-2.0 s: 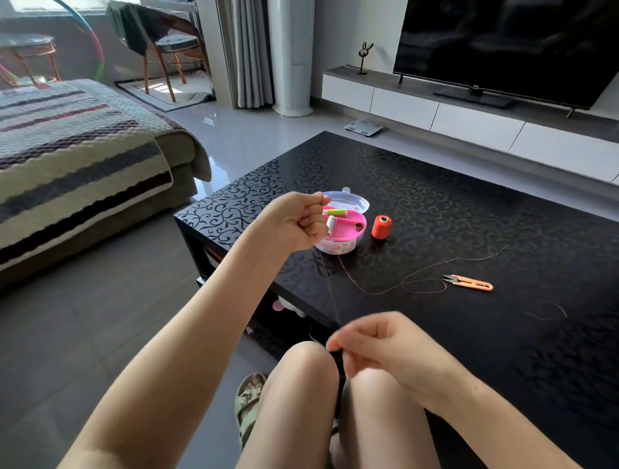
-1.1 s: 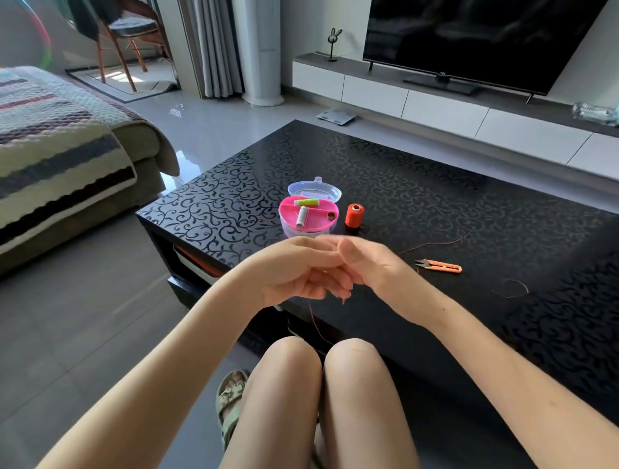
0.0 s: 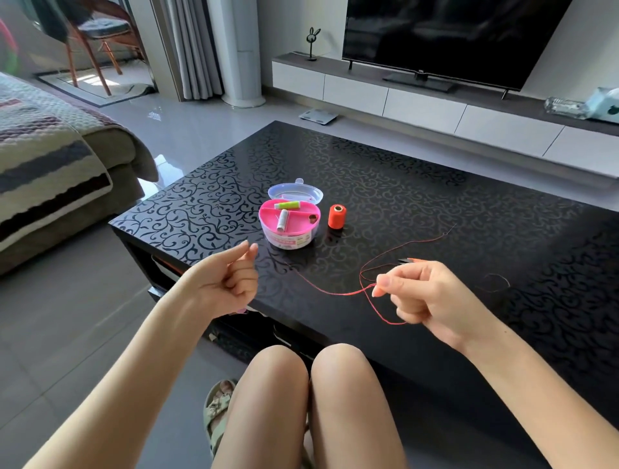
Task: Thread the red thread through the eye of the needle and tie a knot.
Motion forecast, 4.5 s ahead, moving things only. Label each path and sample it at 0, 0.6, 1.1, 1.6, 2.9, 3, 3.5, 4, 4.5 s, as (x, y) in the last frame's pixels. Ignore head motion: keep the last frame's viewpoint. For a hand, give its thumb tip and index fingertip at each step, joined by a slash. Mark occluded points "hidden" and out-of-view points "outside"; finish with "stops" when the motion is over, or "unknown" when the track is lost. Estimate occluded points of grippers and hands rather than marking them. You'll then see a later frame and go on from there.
long red thread: (364, 289) (361, 296) (335, 301) (359, 289) (367, 286) (366, 287) (332, 289) (328, 288) (358, 270)
left hand: (261, 239)/(258, 250) (358, 285)/(355, 294) (354, 285)/(344, 297) (356, 304)/(355, 308) (307, 261)/(318, 278) (311, 267)/(320, 286) (324, 260)/(317, 270) (307, 269)/(305, 283) (314, 278)/(315, 300)
right hand: (375, 283)/(378, 299) (356, 279)/(368, 298) (351, 297)/(343, 299) (357, 282)/(361, 284) (373, 282)/(368, 294) (373, 279)/(368, 292) (339, 296)/(325, 298) (339, 288)/(332, 293) (366, 262)/(357, 260)

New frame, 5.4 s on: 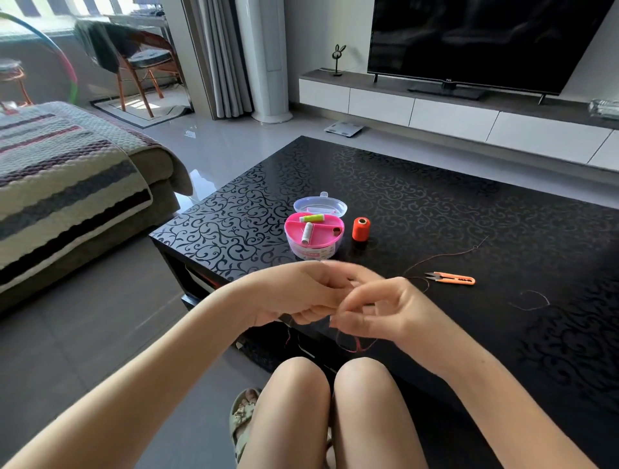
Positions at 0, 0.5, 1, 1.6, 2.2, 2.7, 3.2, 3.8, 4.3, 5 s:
long red thread: (358, 345) (386, 300) (383, 305) (359, 335) (369, 330) (375, 336) (385, 340) (391, 339) (393, 338) (393, 330)
left hand: (348, 301)/(355, 317) (321, 293)/(313, 312) (311, 289)/(306, 303) (345, 294)/(353, 312) (327, 267)/(341, 293) (363, 296)/(365, 304) (353, 284)/(357, 296) (361, 286)/(362, 272) (364, 297)/(352, 301) (356, 269)/(364, 307)
right hand: (329, 328)/(327, 326) (392, 274)/(391, 278) (382, 287)/(382, 291) (344, 298)/(342, 305) (361, 285)/(357, 296) (363, 284)/(356, 293) (361, 292)/(360, 302) (363, 290)/(366, 301) (356, 292)/(350, 281) (353, 296)/(357, 312)

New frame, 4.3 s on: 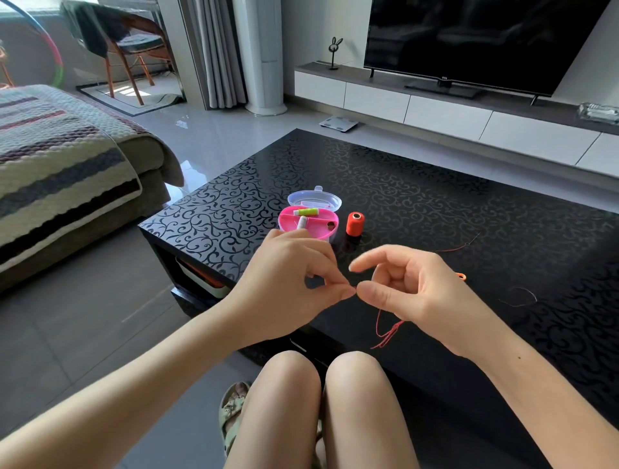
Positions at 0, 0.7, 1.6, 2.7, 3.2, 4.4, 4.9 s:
long red thread: (389, 333) (389, 324) (383, 319) (401, 334) (401, 337) (406, 337) (336, 267)
left hand: (360, 291)/(348, 295) (354, 263)/(360, 301) (356, 295)/(348, 299) (352, 303)/(332, 299) (353, 310)/(329, 298) (333, 289)/(326, 274) (293, 216)/(289, 219)
right hand: (353, 286)/(347, 275) (350, 290)/(354, 306) (348, 281)/(344, 289) (361, 293)/(354, 306) (356, 299)/(351, 311) (380, 292)/(377, 305) (342, 287)/(329, 300)

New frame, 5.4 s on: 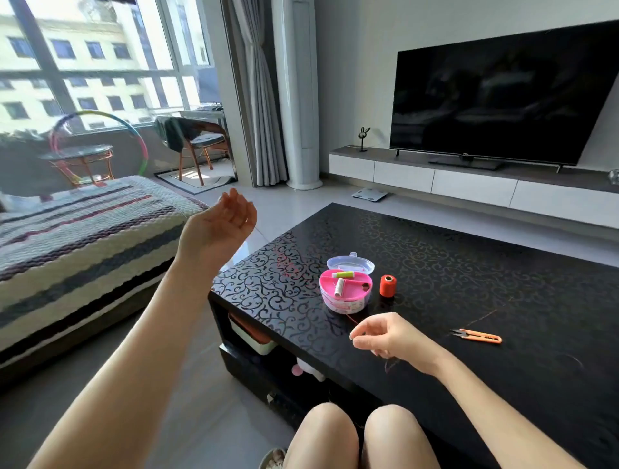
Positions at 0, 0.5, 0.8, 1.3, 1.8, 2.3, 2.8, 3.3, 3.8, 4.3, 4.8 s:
long red thread: (295, 271) (325, 284) (334, 285) (469, 379) (363, 341) (417, 302) (333, 326) (367, 328) (352, 336) (348, 335) (339, 328)
left hand: (236, 202)/(233, 190) (187, 230)/(185, 220) (172, 230)/(169, 218) (229, 173)/(229, 160) (273, 131)/(277, 117) (141, 275)/(140, 259) (238, 264)/(246, 271) (258, 264)/(267, 274) (358, 311)/(345, 305) (281, 312)/(278, 326) (378, 240)/(382, 278)
right hand: (351, 341)/(350, 343) (454, 295)/(448, 309) (479, 299)/(472, 312) (421, 286)/(425, 277) (344, 208)/(332, 233) (442, 301)/(449, 327) (373, 275)/(380, 299) (361, 265)/(369, 289) (354, 278)/(360, 299) (360, 273)/(365, 293) (351, 273)/(361, 292)

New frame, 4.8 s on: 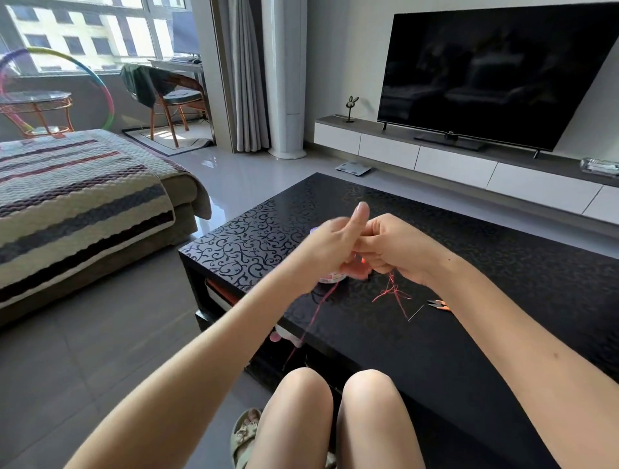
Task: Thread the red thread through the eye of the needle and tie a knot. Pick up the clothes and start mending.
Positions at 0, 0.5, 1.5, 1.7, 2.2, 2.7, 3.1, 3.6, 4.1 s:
long red thread: (327, 295) (371, 214) (363, 284) (361, 310) (371, 291) (397, 264) (359, 317) hidden hidden
sewing needle: (416, 312) hidden hidden (419, 315) (451, 281) (491, 279) (460, 230) (302, 153) (2, 296)
left hand: (374, 206)/(373, 246) (370, 170)/(355, 179) (186, 191)/(175, 199) (182, 190)/(174, 195) (169, 199)/(159, 206) (174, 226)/(164, 232) (221, 216)/(228, 226) (154, 249)/(158, 252) outside
right hand: (342, 240)/(352, 259) (379, 230)/(338, 256) (422, 306)/(421, 322) (422, 321)/(423, 332) (453, 293)/(446, 298) (498, 274)/(497, 280) (450, 240)/(456, 245) (294, 164)/(293, 167) (21, 302)/(11, 312)

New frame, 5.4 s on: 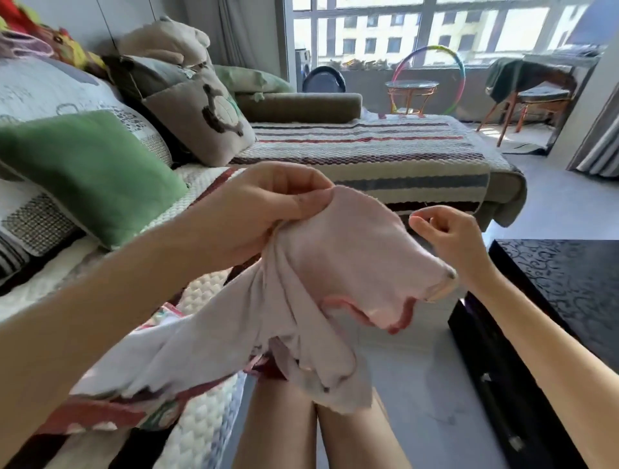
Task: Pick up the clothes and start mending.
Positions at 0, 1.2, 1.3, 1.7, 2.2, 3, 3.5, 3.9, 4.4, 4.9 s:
red patterned garment with white lining: (276, 314) (339, 427) (337, 421) (343, 416) (358, 414) (384, 406) (385, 408) (391, 409) (387, 415) (405, 410)
left hand: (331, 205)/(345, 213) (326, 347)/(337, 342) (329, 345)/(334, 340) (338, 350)/(337, 344) (355, 352)/(354, 357) (380, 346)/(375, 355) (374, 349)/(376, 346) (395, 356)/(377, 348) (376, 370)/(380, 366) (461, 358)/(444, 360)
right hand: (409, 219)/(408, 220) (369, 370)/(374, 363) (379, 366)/(385, 365) (414, 366)/(420, 370) (417, 380)/(429, 382) (418, 369)/(432, 374) (418, 368)/(422, 372) (430, 364)/(431, 371) (428, 368)/(433, 374) (437, 359)/(440, 365)

